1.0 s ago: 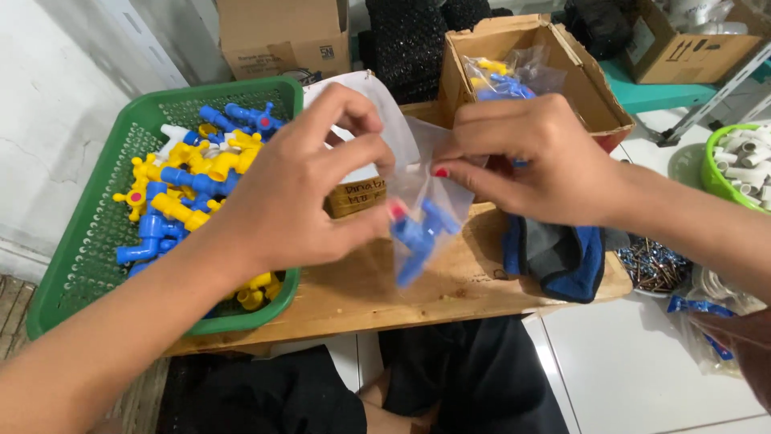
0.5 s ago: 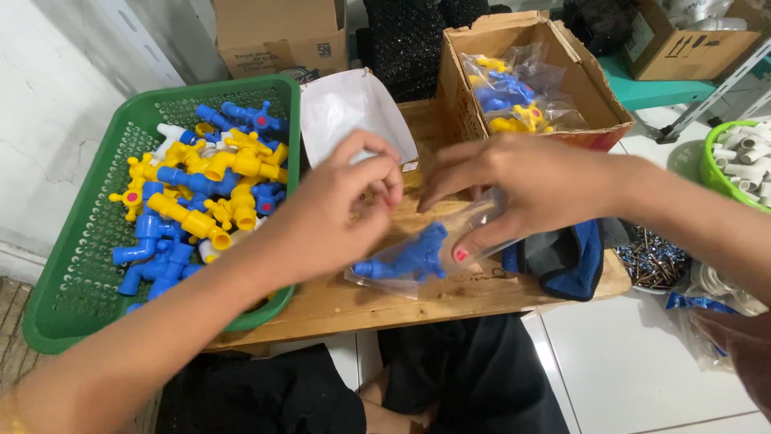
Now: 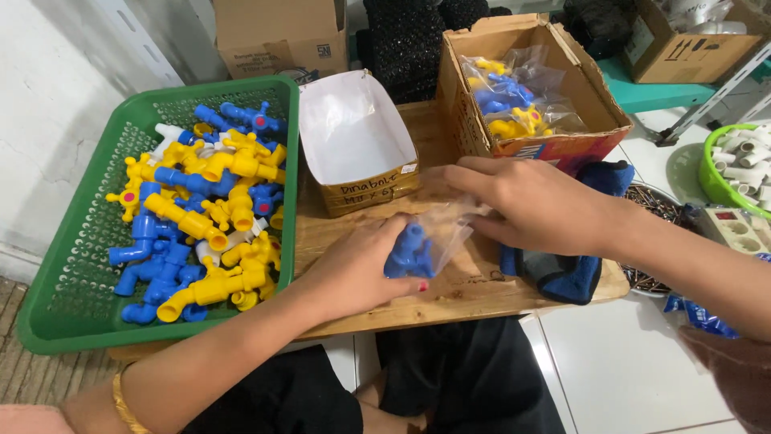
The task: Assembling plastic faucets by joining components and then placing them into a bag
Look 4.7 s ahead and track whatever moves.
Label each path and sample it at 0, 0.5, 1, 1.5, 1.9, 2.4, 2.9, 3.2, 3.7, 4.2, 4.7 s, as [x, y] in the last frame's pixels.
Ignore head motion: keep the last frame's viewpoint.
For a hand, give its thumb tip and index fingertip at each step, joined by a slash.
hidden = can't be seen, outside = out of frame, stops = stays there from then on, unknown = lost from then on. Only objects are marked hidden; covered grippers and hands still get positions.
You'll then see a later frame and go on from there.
clear plastic bag with blue faucet: [419, 245] [410, 234] [396, 256] [407, 249] [419, 255] [439, 303] [435, 285] [431, 350] [417, 321] [425, 270] [422, 267]
left hand: [429, 287]/[414, 235] [395, 238]/[392, 226] [367, 224]/[375, 218] [384, 218]/[377, 198] [381, 240]/[396, 216] [434, 326]/[375, 300] [415, 269]/[391, 231] [445, 266]/[418, 226] [465, 263]/[455, 232] [417, 246]/[397, 218] [413, 238]/[402, 204]
right hand: [473, 220]/[442, 184] [423, 255]/[430, 175] [403, 262]/[405, 216] [443, 190]/[445, 191] [477, 211]/[476, 214] [497, 269]/[518, 262] [461, 265]/[495, 221] [478, 291]/[509, 248] [494, 285]/[520, 264] [444, 242]/[487, 216] [434, 250]/[458, 164]

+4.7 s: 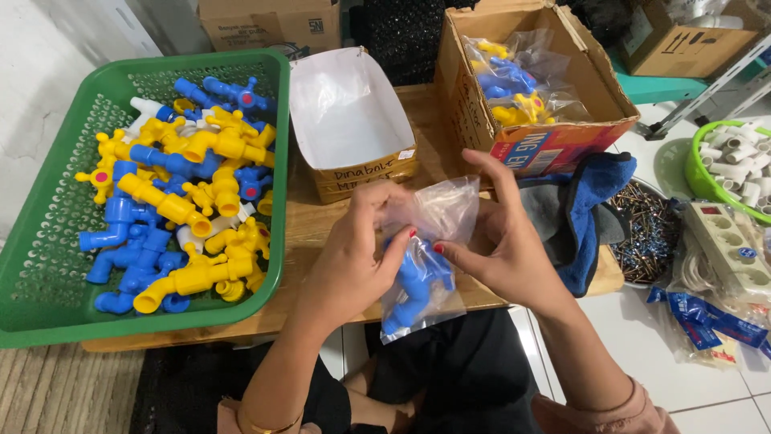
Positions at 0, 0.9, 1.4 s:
clear plastic bag with blue faucet: [423, 262] [438, 272] [424, 289]
left hand: [414, 232]/[404, 195] [442, 313]/[451, 269] [430, 308]/[439, 284]
right hand: [435, 244]/[463, 154] [456, 240]/[440, 237] [437, 274]/[413, 261]

